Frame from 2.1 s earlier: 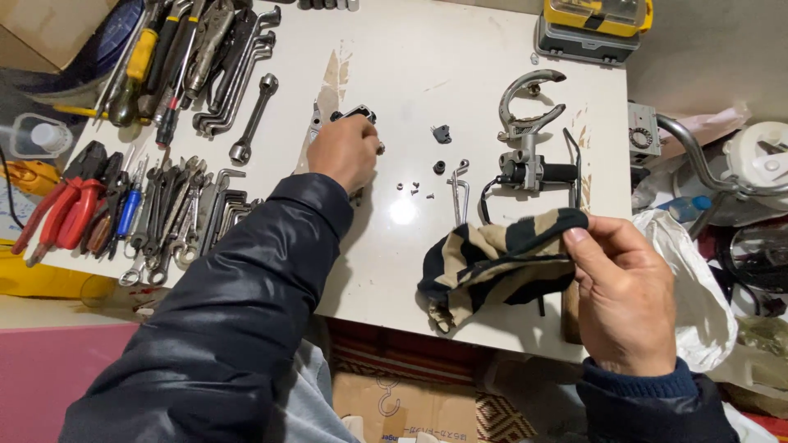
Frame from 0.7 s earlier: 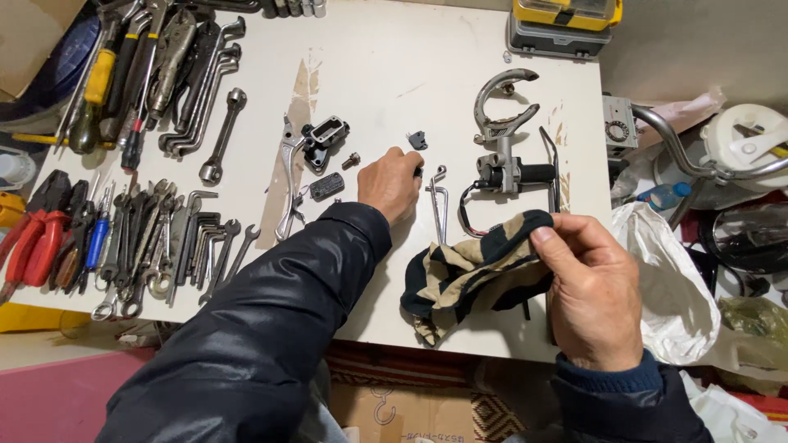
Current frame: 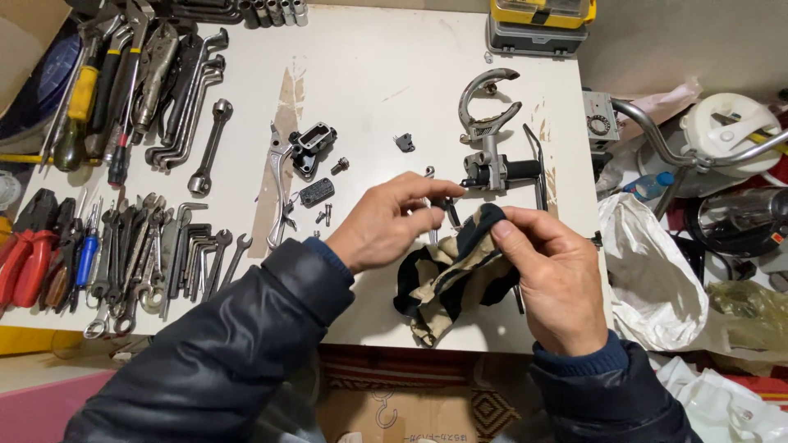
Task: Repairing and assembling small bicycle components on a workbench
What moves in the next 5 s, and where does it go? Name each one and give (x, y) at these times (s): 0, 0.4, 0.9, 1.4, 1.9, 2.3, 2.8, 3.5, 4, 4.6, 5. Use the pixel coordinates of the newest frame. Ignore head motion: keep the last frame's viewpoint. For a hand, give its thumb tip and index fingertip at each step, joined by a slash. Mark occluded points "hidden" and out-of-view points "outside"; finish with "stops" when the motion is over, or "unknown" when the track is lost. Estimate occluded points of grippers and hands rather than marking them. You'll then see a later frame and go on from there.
black and beige striped cloth: (453, 273) (441, 284) (439, 285) (435, 288) (438, 290) (432, 288) (446, 296) (444, 279) (431, 289) (437, 292) (437, 297)
small black rubber cap: (437, 202) (445, 235) (448, 237) (445, 238) (450, 241) hidden hidden (436, 226) (441, 233) (448, 242) (453, 247)
left hand: (440, 213)/(463, 194) (444, 244)/(448, 226) (440, 239)/(448, 230) (439, 233)/(444, 229) (446, 246)/(449, 228) (433, 247)/(442, 243) (446, 252)/(452, 240) (429, 218)/(448, 225) (443, 225)/(451, 239) (448, 236)/(451, 241) (446, 243)/(454, 229)
right hand: (497, 226)/(493, 211) (466, 237)/(461, 227) (465, 242)/(465, 236) (441, 256)/(451, 238) (462, 247)/(460, 240) (452, 250)/(440, 248) (458, 251)/(459, 241) (484, 229)/(485, 220) (447, 250)/(447, 238) (465, 246)/(469, 234) (451, 255)/(455, 240)

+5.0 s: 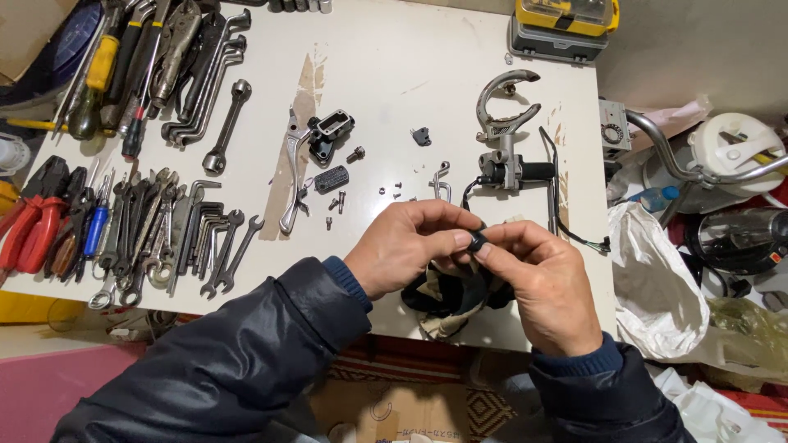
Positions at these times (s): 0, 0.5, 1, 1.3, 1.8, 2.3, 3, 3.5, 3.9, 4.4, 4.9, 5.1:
black and beige striped cloth: (456, 290) (455, 290) (455, 292) (453, 292) (455, 289) (457, 283) (453, 288) (459, 289) (460, 292) (470, 271) stops
small black rubber cap: (475, 241) (475, 243) hidden hidden hidden (463, 232) hidden hidden hidden (352, 193) hidden hidden
left hand: (466, 237)/(474, 224) (470, 241)/(472, 233) (474, 238)/(472, 225) (471, 242)/(473, 236) (472, 236)/(470, 234) (462, 215)/(463, 226) (465, 240)/(468, 231) (462, 241)/(461, 260) (469, 248)/(471, 236) (358, 198)/(353, 196) (354, 201)/(358, 199) (349, 199)/(353, 197)
right hand: (472, 250)/(477, 234) (478, 249)/(483, 239) (472, 250)/(473, 235) (474, 253)/(479, 235) (479, 252)/(487, 219) (486, 242)/(494, 215) (478, 244)/(481, 230) (477, 245)/(472, 241) (482, 249)/(481, 243) (525, 235)/(531, 224) (546, 229)/(552, 221) (548, 230)/(553, 222)

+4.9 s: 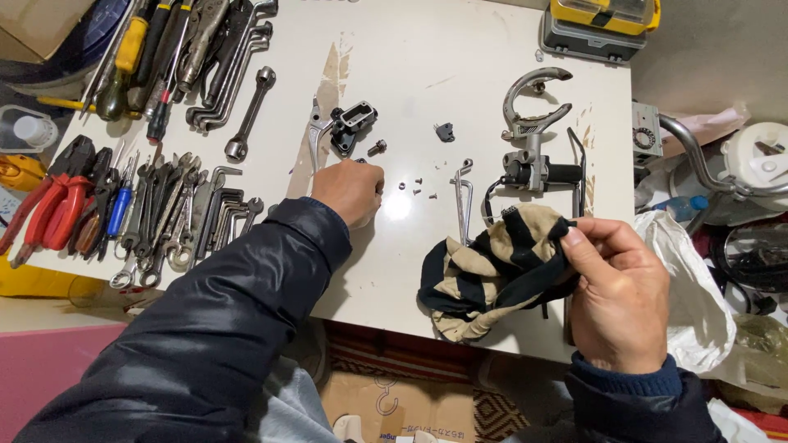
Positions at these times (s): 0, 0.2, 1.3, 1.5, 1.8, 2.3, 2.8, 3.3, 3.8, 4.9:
small metal nut: (401, 186) (401, 186) hidden hidden hidden hidden hidden (520, 228) hidden hidden
left hand: (370, 194)/(375, 192) (366, 192)/(370, 190) (392, 174)/(393, 184) (396, 177)/(392, 183) (459, 173)/(459, 177) (513, 222)/(514, 223) (514, 221)/(516, 224) (519, 216)/(523, 223) (506, 231)/(515, 236) (506, 229)/(511, 237)
right hand: (570, 234)/(576, 226) (572, 235)/(577, 227) (574, 236)/(581, 228) (573, 236)/(577, 227) (567, 234)/(573, 224) (523, 232)/(526, 225) (538, 231)/(540, 225) (559, 226)/(562, 222) (524, 231)/(530, 222) (525, 235)/(526, 223)

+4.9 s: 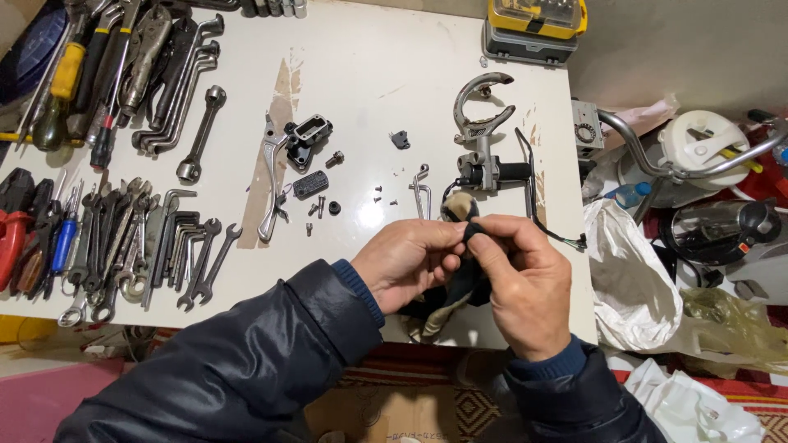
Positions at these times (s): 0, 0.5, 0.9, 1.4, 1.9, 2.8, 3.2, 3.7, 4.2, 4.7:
black and beige striped cloth: (456, 283) (453, 283) (460, 280) (458, 284) (460, 284) (466, 285) (474, 285) (473, 285) (465, 287) (466, 287)
left hand: (463, 231)/(469, 238) (470, 227)/(470, 236) (472, 235)/(467, 244) (468, 235)/(466, 242) (471, 233)/(470, 239) (470, 234)/(472, 250) (479, 238)/(480, 255) (471, 238)/(476, 253) stops
right hand: (479, 236)/(479, 224) (474, 235)/(477, 219) (490, 232)/(484, 227) (487, 234)/(483, 227) (486, 234)/(483, 226) (488, 235)/(493, 227) (493, 232)/(502, 224) (489, 231)/(494, 223) (479, 237)/(486, 229) (483, 237)/(489, 229)

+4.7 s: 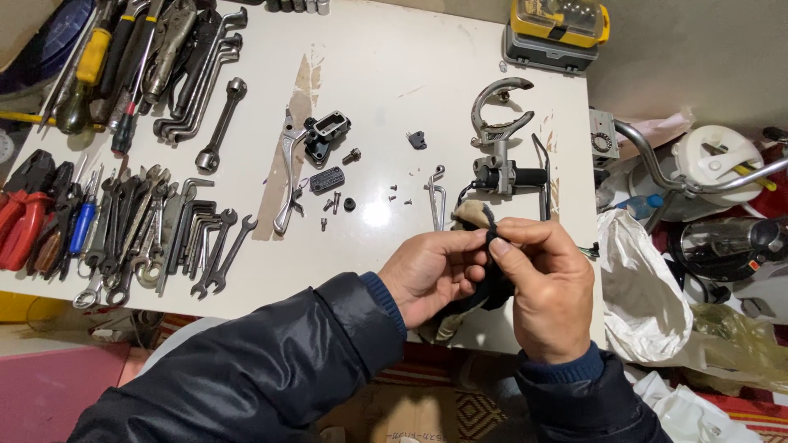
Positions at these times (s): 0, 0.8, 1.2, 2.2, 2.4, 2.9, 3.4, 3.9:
black and beige striped cloth: (483, 288) (489, 287) (478, 286) (482, 286) (484, 287) (476, 286) (477, 286) (465, 297)
right hand: (502, 239)/(509, 232) (510, 234)/(515, 224) (505, 236)/(511, 224) (511, 237)/(523, 218) (507, 240)/(523, 221) (503, 241)/(517, 223) (505, 239)/(511, 224) (494, 254)/(489, 253)

